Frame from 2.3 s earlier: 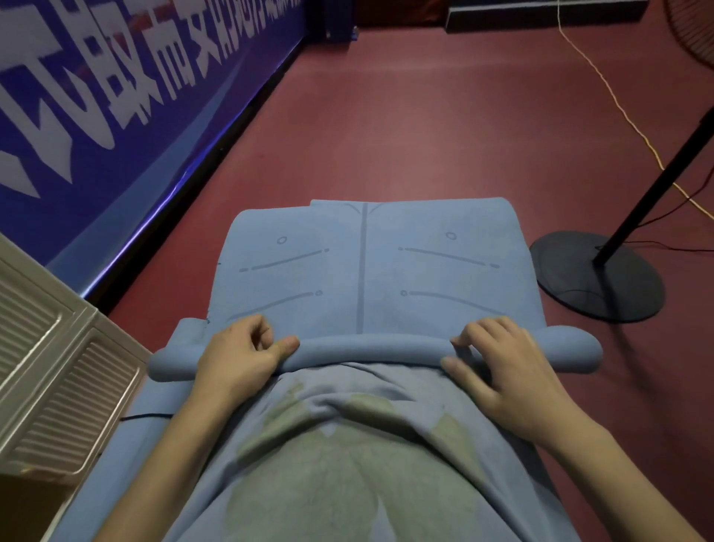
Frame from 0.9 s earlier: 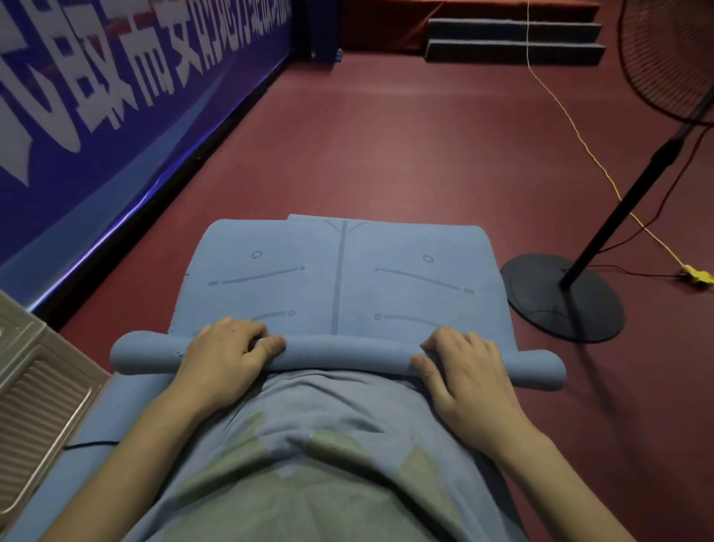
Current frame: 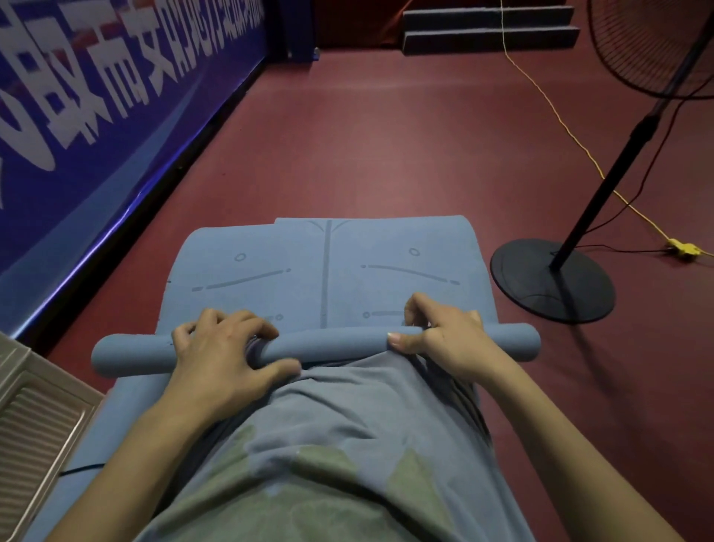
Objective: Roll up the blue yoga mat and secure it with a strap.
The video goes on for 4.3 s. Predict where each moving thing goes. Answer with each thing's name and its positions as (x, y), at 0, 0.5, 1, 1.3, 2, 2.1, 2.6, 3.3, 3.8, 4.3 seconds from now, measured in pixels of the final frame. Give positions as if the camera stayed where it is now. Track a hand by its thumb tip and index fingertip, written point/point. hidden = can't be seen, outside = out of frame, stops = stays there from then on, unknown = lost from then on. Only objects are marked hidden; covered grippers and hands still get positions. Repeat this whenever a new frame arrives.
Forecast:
blue yoga mat with printed lines: (324, 334) (328, 316) (326, 306) (330, 303) (334, 306) (336, 316) (337, 319) (334, 303) (340, 293) (341, 284)
left hand: (298, 352)/(271, 341) (295, 302)/(269, 327) (299, 295)/(289, 302) (318, 332)/(291, 310) (310, 293)/(268, 316) (307, 305)/(269, 330) (305, 308)/(283, 317) (330, 337)/(309, 301) (332, 302)/(299, 305) (329, 276)/(306, 279)
right hand: (390, 331)/(416, 326) (390, 324)/(405, 318) (391, 294)/(401, 299) (390, 288)/(398, 296) (387, 293)/(405, 306) (388, 305)/(408, 315) (384, 322)/(403, 315) (376, 282)/(402, 290) (375, 300)/(403, 292) (379, 268)/(397, 273)

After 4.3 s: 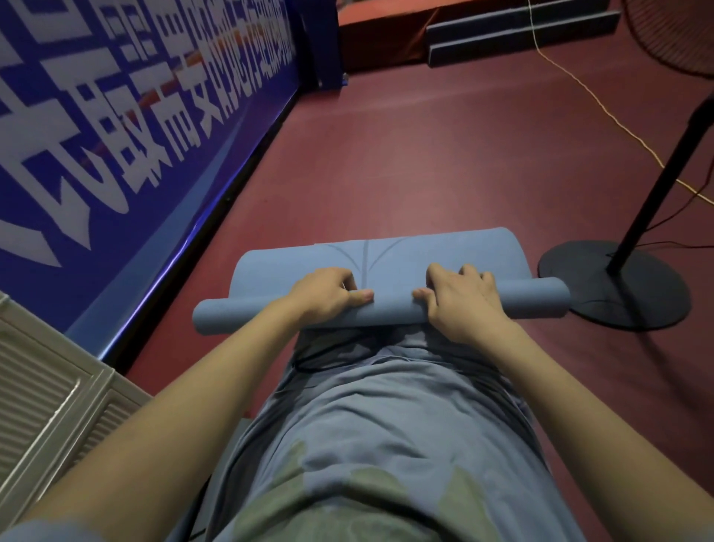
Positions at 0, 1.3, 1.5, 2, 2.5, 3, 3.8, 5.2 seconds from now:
blue yoga mat with printed lines: (382, 302) (376, 284) (375, 283) (375, 283) (381, 322) (383, 327) (372, 313) (371, 287)
left hand: (370, 295)/(348, 299) (359, 306)/(346, 287) (362, 317)/(352, 280) (352, 308)/(347, 280) (350, 350)/(348, 324) (358, 366)/(358, 334) (363, 348)/(355, 302) (353, 318)/(347, 283)
right hand: (418, 284)/(436, 289) (409, 263)/(420, 271) (417, 258)/(425, 266) (408, 259)/(431, 281) (426, 308)/(444, 316) (399, 371)/(414, 309) (392, 339)/(402, 288) (384, 319)/(394, 274)

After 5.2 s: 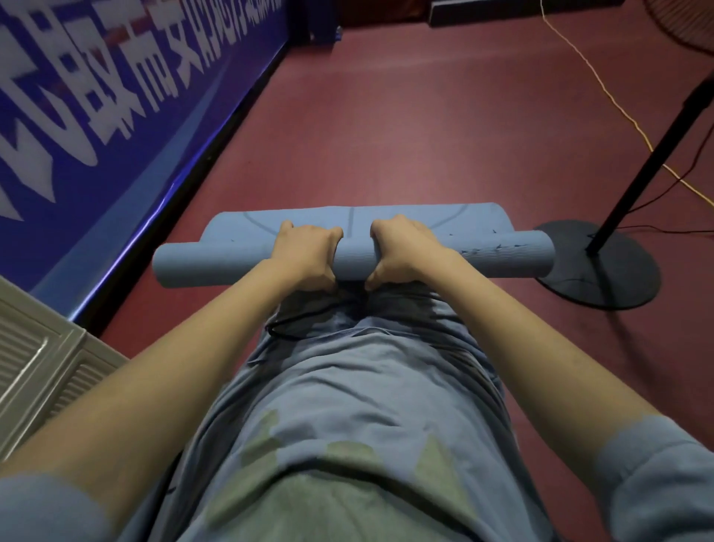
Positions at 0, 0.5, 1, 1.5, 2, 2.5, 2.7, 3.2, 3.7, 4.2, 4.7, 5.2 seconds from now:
blue yoga mat with printed lines: (354, 254) (360, 305) (356, 298) (348, 276) (353, 264) (359, 252) (356, 245) (370, 284) (369, 287) (373, 271) (365, 255) (367, 246)
left hand: (333, 285)/(329, 249) (332, 340)/(331, 306) (337, 336)/(336, 296) (336, 312)/(327, 264) (338, 311)/(327, 251) (357, 298)/(338, 243) (348, 288)/(336, 243) (348, 329)/(336, 292) (347, 337)/(358, 276) (346, 295)/(350, 252) (346, 260)/(350, 230) (361, 275)/(340, 245)
right hand: (365, 287)/(378, 242) (379, 341)/(391, 302) (377, 338)/(381, 294) (358, 323)/(365, 263) (351, 299)/(361, 241) (371, 288)/(377, 237) (376, 281)/(377, 234) (402, 325)/(396, 284) (382, 329)/(380, 273) (380, 305)/(379, 250) (379, 260)/(400, 240) (378, 227)/(391, 219)

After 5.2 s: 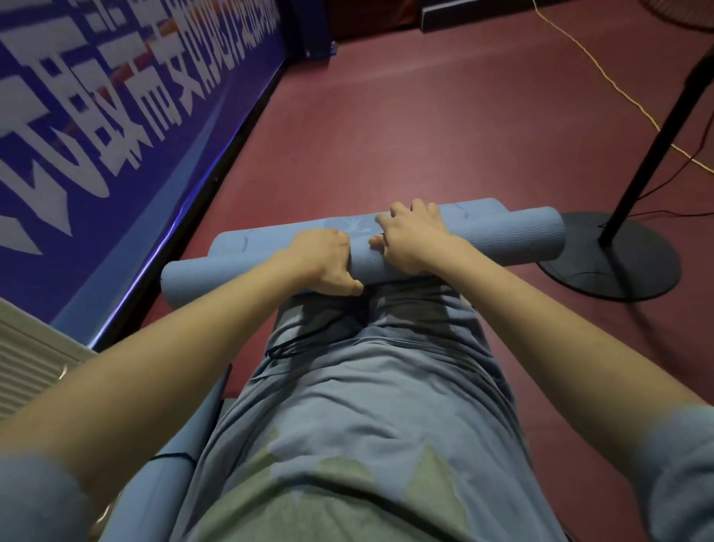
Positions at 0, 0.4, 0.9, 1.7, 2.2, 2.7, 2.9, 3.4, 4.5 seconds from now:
blue yoga mat with printed lines: (363, 256) (361, 253) (360, 254) (360, 278) (359, 260) (357, 250) (357, 248) (362, 255) (362, 283)
left hand: (358, 285)/(336, 257) (348, 301)/(335, 253) (331, 294)/(327, 256) (332, 318)/(343, 248) (332, 268)/(337, 230) (340, 302)/(328, 244) (339, 301)/(328, 245) (333, 299)/(323, 255) (337, 323)/(349, 263)
right hand: (372, 236)/(386, 227) (380, 255)/(391, 234) (403, 287)/(393, 232) (378, 294)/(377, 246) (379, 241)/(384, 232) (378, 286)/(392, 238) (388, 290)/(388, 234) (407, 287)/(401, 241) (386, 318)/(372, 262)

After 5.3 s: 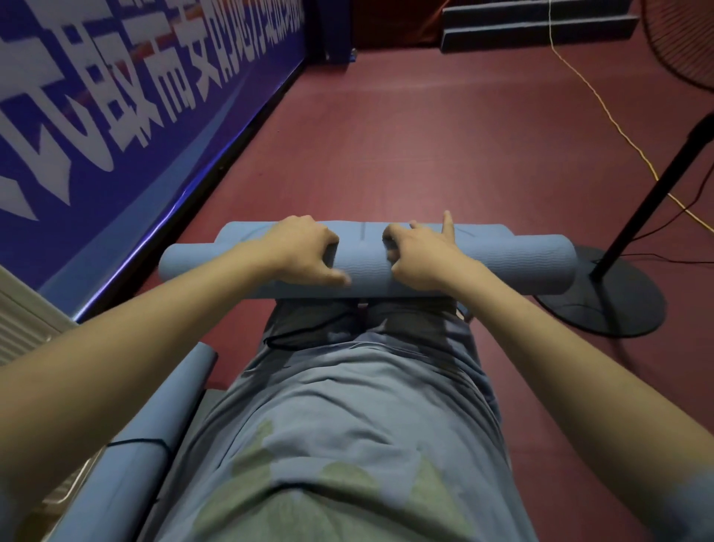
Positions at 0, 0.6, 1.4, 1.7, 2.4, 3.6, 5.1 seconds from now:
blue yoga mat with printed lines: (367, 265) (362, 258) (367, 296) (367, 280) (369, 263) (364, 264) (364, 281)
left hand: (347, 276)/(320, 256) (335, 304)/(328, 249) (327, 346)/(328, 274) (335, 318)/(331, 268) (338, 265)/(335, 232) (331, 307)/(324, 255) (325, 302)/(318, 254)
right hand: (401, 257)/(393, 250) (386, 304)/(390, 248) (393, 340)/(398, 290) (385, 311)/(391, 257) (380, 273)/(398, 244) (403, 305)/(399, 246) (382, 279)/(395, 252)

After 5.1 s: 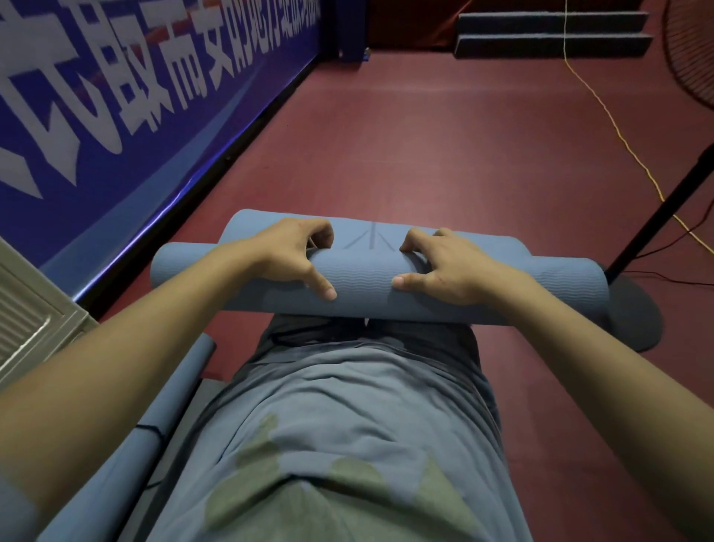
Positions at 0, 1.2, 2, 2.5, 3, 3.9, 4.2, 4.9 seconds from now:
blue yoga mat with printed lines: (373, 280) (375, 265) (376, 300) (374, 289) (375, 270) (375, 266) (376, 280) (375, 276)
left hand: (333, 299)/(328, 251) (328, 310)/(332, 237) (320, 343)/(327, 293) (320, 319)/(335, 267) (331, 259)/(328, 239) (324, 316)/(322, 255) (321, 330)/(325, 272) (321, 309)/(340, 233)
right hand: (393, 280)/(405, 253) (402, 309)/(415, 251) (422, 338)/(414, 302) (412, 301)/(403, 271) (406, 248)/(412, 243) (410, 317)/(416, 247) (415, 325)/(410, 258) (401, 301)/(404, 255)

